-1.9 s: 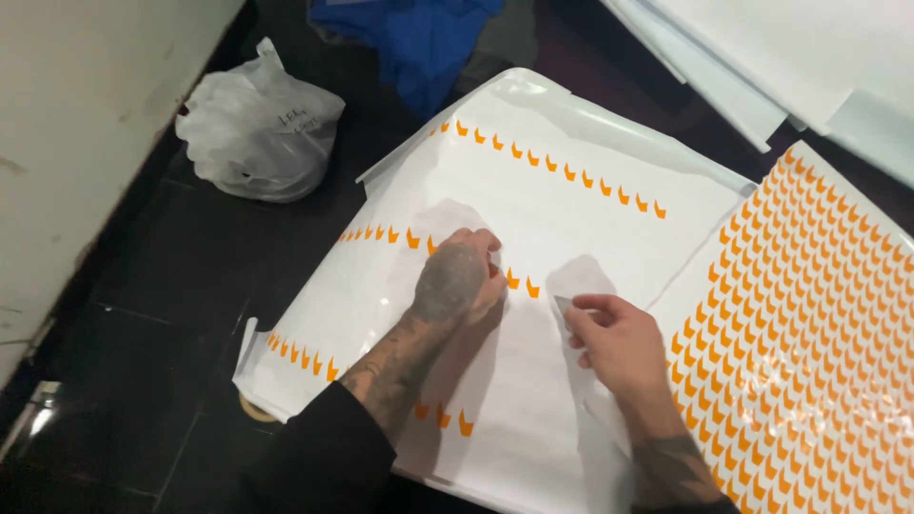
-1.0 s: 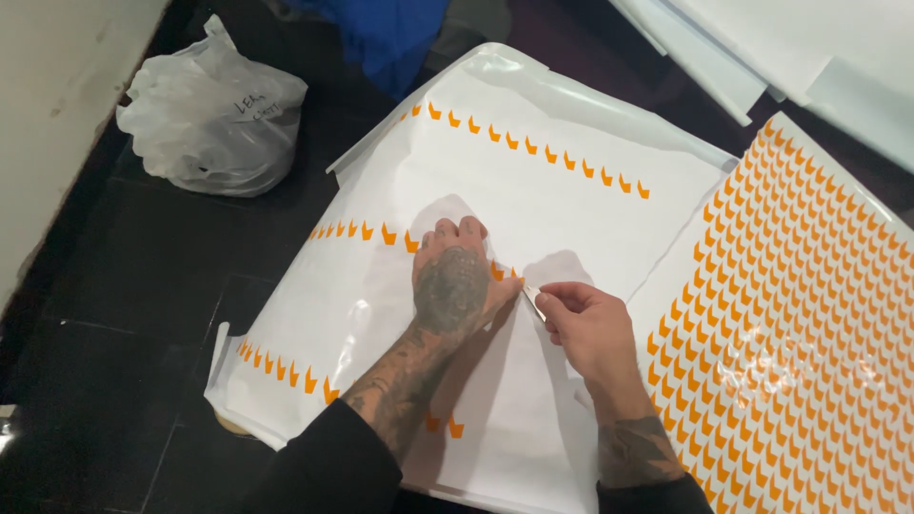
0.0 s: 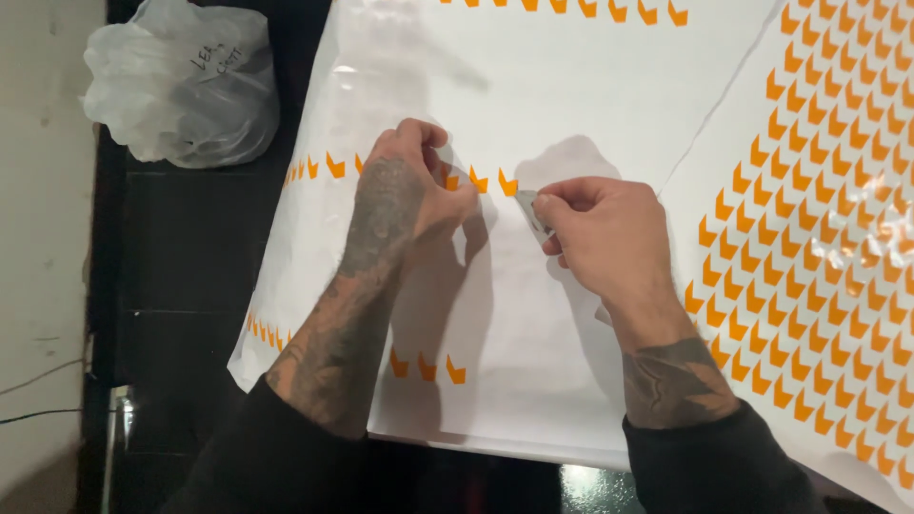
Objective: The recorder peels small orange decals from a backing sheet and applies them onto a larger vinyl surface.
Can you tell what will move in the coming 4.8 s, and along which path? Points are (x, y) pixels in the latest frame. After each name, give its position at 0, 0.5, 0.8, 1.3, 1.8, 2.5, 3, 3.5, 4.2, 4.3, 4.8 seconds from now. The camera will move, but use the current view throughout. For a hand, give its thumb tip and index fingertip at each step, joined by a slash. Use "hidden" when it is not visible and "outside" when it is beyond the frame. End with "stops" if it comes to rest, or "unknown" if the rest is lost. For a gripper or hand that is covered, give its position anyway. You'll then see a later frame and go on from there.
small metal blade: (530, 208) (532, 207) (532, 209) (530, 208) (640, 174) (860, 234) (753, 275) (730, 266) (729, 263) (696, 269) (563, 270)
orange chevron decal: hidden hidden hidden hidden hidden hidden hidden (717, 242) (710, 230) (672, 238) (534, 242)
left hand: (461, 188)/(436, 147) (479, 189)/(437, 143) (479, 190)/(437, 144) (503, 183)/(443, 141) (514, 188)/(439, 131) (517, 199)/(426, 97) (709, 248)/(682, 231) (709, 256)/(676, 246) (544, 271)/(517, 229) (487, 323)/(467, 232) (491, 319)/(455, 235)
right hand: (540, 198)/(541, 203) (545, 196)/(543, 202) (545, 194)/(544, 202) (543, 195)/(543, 202) (658, 174)/(649, 170) (877, 249)/(868, 230) (766, 267)/(758, 283) (749, 268)/(742, 281) (742, 272)/(735, 266) (716, 282)/(708, 269) (574, 283)/(576, 269)

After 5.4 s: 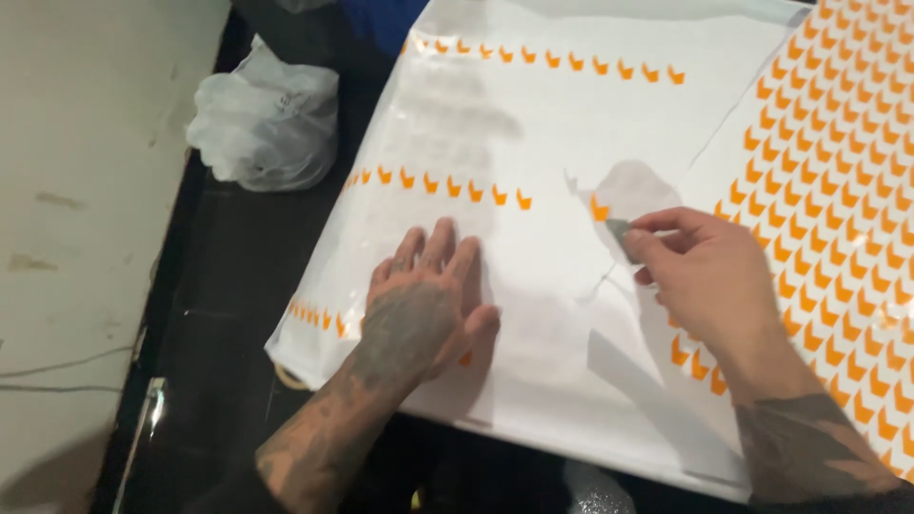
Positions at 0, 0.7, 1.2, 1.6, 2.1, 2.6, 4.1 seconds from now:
small metal blade: (618, 233) (567, 226) (569, 227) (571, 229) (569, 228) (567, 228) (719, 262)
orange chevron decal: (598, 208) (547, 207) stops
left hand: (492, 319)/(471, 238) (540, 264)/(528, 206) (541, 265)/(529, 206) (542, 265)/(528, 204) (541, 263)/(528, 202) (539, 263)/(526, 205) (705, 245)/(648, 235)
right hand: (633, 234)/(634, 232) (580, 221)/(576, 226) (582, 220)/(579, 230) (585, 219)/(580, 229) (580, 217)/(577, 224) (581, 218)/(578, 225) (733, 259)/(727, 272)

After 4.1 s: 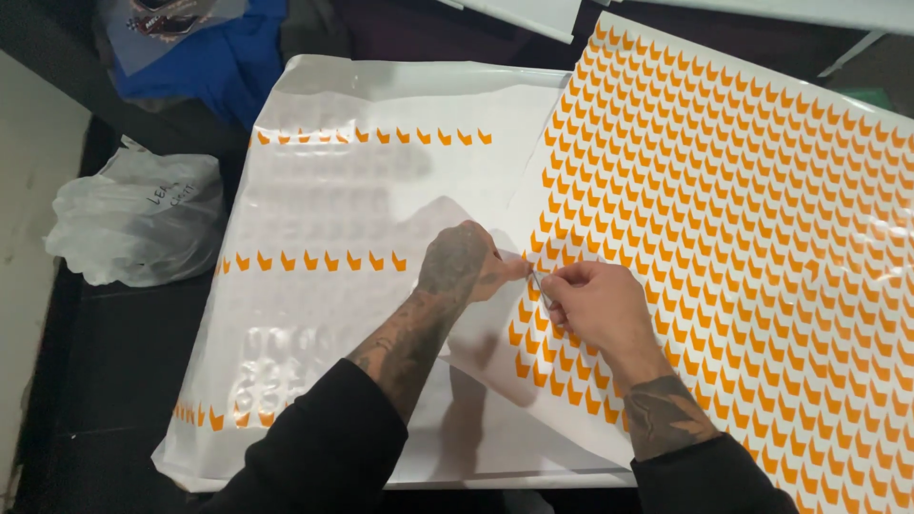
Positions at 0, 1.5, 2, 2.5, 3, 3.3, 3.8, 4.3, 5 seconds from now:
small metal blade: (538, 284) (475, 421) (443, 445) (394, 457) (397, 455) (396, 451) (429, 430) (541, 358) (533, 366)
orange chevron decal: (528, 266) (459, 390) (424, 419) (377, 428) stops
left hand: (527, 272)/(488, 270) (429, 450)/(347, 390) outside/(370, 484) outside/(360, 478) outside/(361, 477) outside/(361, 478) outside/(359, 456) (520, 333)/(504, 326) (516, 352)/(482, 359)
right hand: (545, 280)/(548, 290) (482, 437)/(487, 429) (453, 450)/(458, 435) (400, 455)/(408, 445) (401, 451)/(413, 443) (403, 448)/(413, 441) (440, 433)/(450, 420) (547, 360)/(552, 355) (538, 360)/(541, 357)

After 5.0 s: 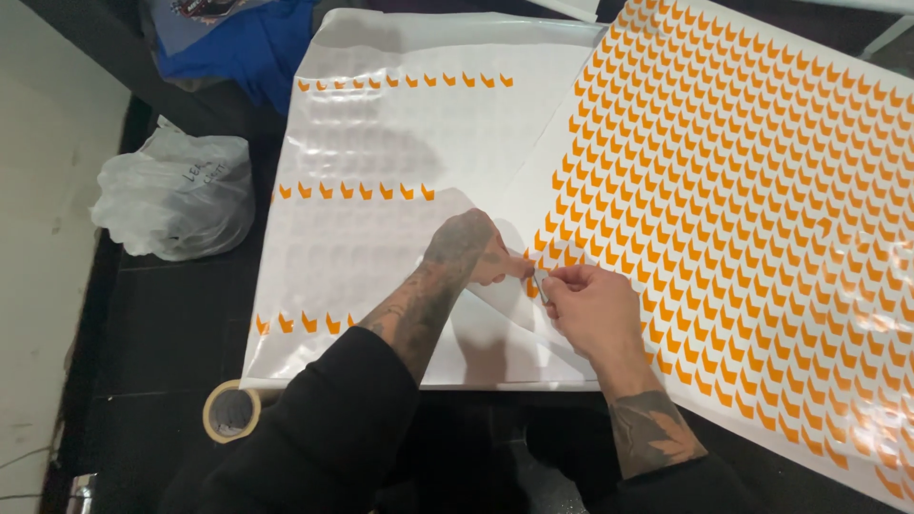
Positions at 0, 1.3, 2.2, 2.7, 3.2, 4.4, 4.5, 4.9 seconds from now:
small metal blade: (541, 287) (443, 338) (443, 349) (562, 248) (552, 262) (461, 331) (513, 281) (551, 267)
orange chevron decal: (531, 267) (429, 325) stops
left hand: (527, 273)/(494, 279) (393, 387)/(391, 345) (394, 398)/(394, 333) (425, 367)/(417, 336) (541, 248)/(507, 245) (423, 347)/(414, 327) (431, 339)/(423, 317) (544, 245)/(518, 244)
right hand: (547, 279)/(550, 282) (453, 339)/(457, 336) (449, 338)/(453, 338) (569, 254)/(580, 252) (560, 257)/(562, 263) (478, 332)/(485, 325) (516, 297)/(521, 292) (559, 259)/(561, 267)

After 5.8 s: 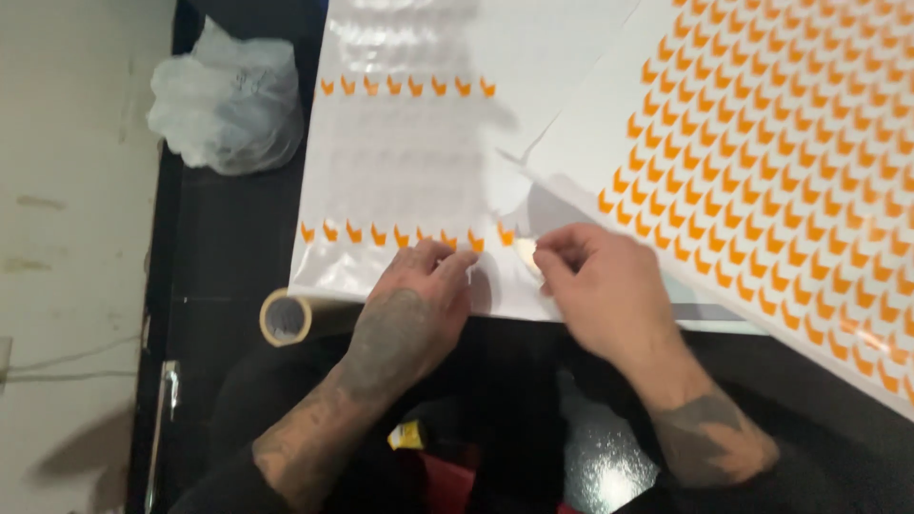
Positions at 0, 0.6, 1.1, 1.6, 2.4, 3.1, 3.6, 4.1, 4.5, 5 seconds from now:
small metal blade: (527, 251) (518, 258) (519, 262) (518, 261) (521, 255) (655, 144) (647, 148) (565, 247) (550, 262) (547, 268)
orange chevron decal: hidden hidden hidden hidden hidden hidden (634, 133) (536, 232) (530, 243) (526, 248)
left hand: (464, 292)/(472, 257) (453, 298)/(462, 264) (456, 303)/(459, 243) (458, 305)/(462, 241) (473, 303)/(486, 237) (641, 125)/(597, 127) (635, 128)/(598, 144) (492, 214)/(476, 192) (490, 298)/(494, 259) (490, 298)/(490, 272)
right hand: (536, 257)/(540, 252) (528, 255)/(532, 255) (530, 256)/(533, 257) (531, 255)/(532, 256) (531, 257)/(539, 256) (665, 138)/(665, 150) (658, 139)/(660, 147) (584, 254)/(579, 253) (562, 264)/(566, 263) (557, 265)/(563, 262)

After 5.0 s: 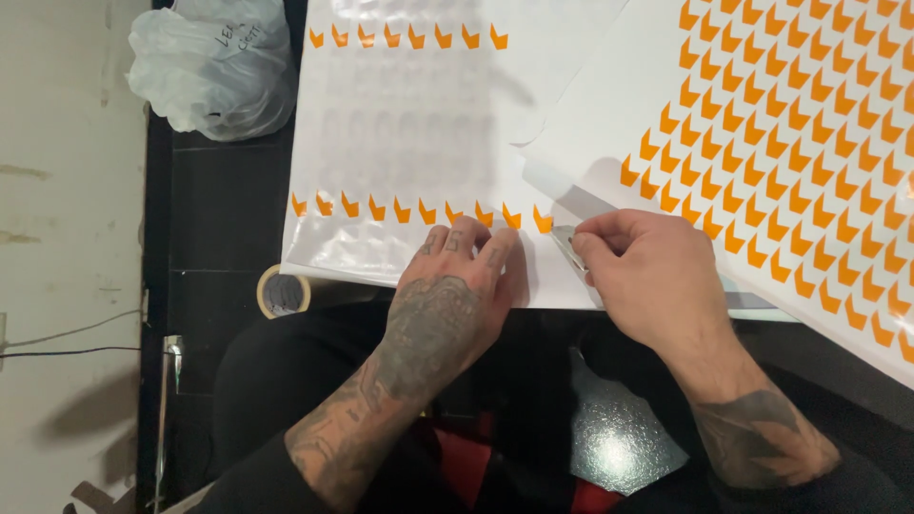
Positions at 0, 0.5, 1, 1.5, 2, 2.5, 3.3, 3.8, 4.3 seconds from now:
small metal blade: (567, 243) (564, 245) (564, 245) (564, 243) (570, 247) (780, 129) (705, 75) (710, 70) (620, 51)
orange chevron decal: hidden hidden hidden hidden hidden hidden (682, 64) (693, 51) (598, 27)
left hand: (504, 276)/(504, 248) (501, 287)/(514, 216) (503, 280)/(507, 215) (504, 278)/(509, 213) (507, 286)/(529, 213) (561, 255)/(534, 240) (671, 68)/(637, 67) (699, 50)/(643, 59) (477, 72)/(469, 41)
right hand: (579, 239)/(584, 236) (577, 239)/(580, 240) (579, 239)/(581, 240) (580, 237)/(582, 238) (582, 238)/(589, 241) (799, 134)/(795, 134) (722, 71)/(717, 85) (727, 68)/(717, 79) (631, 48)/(631, 53)

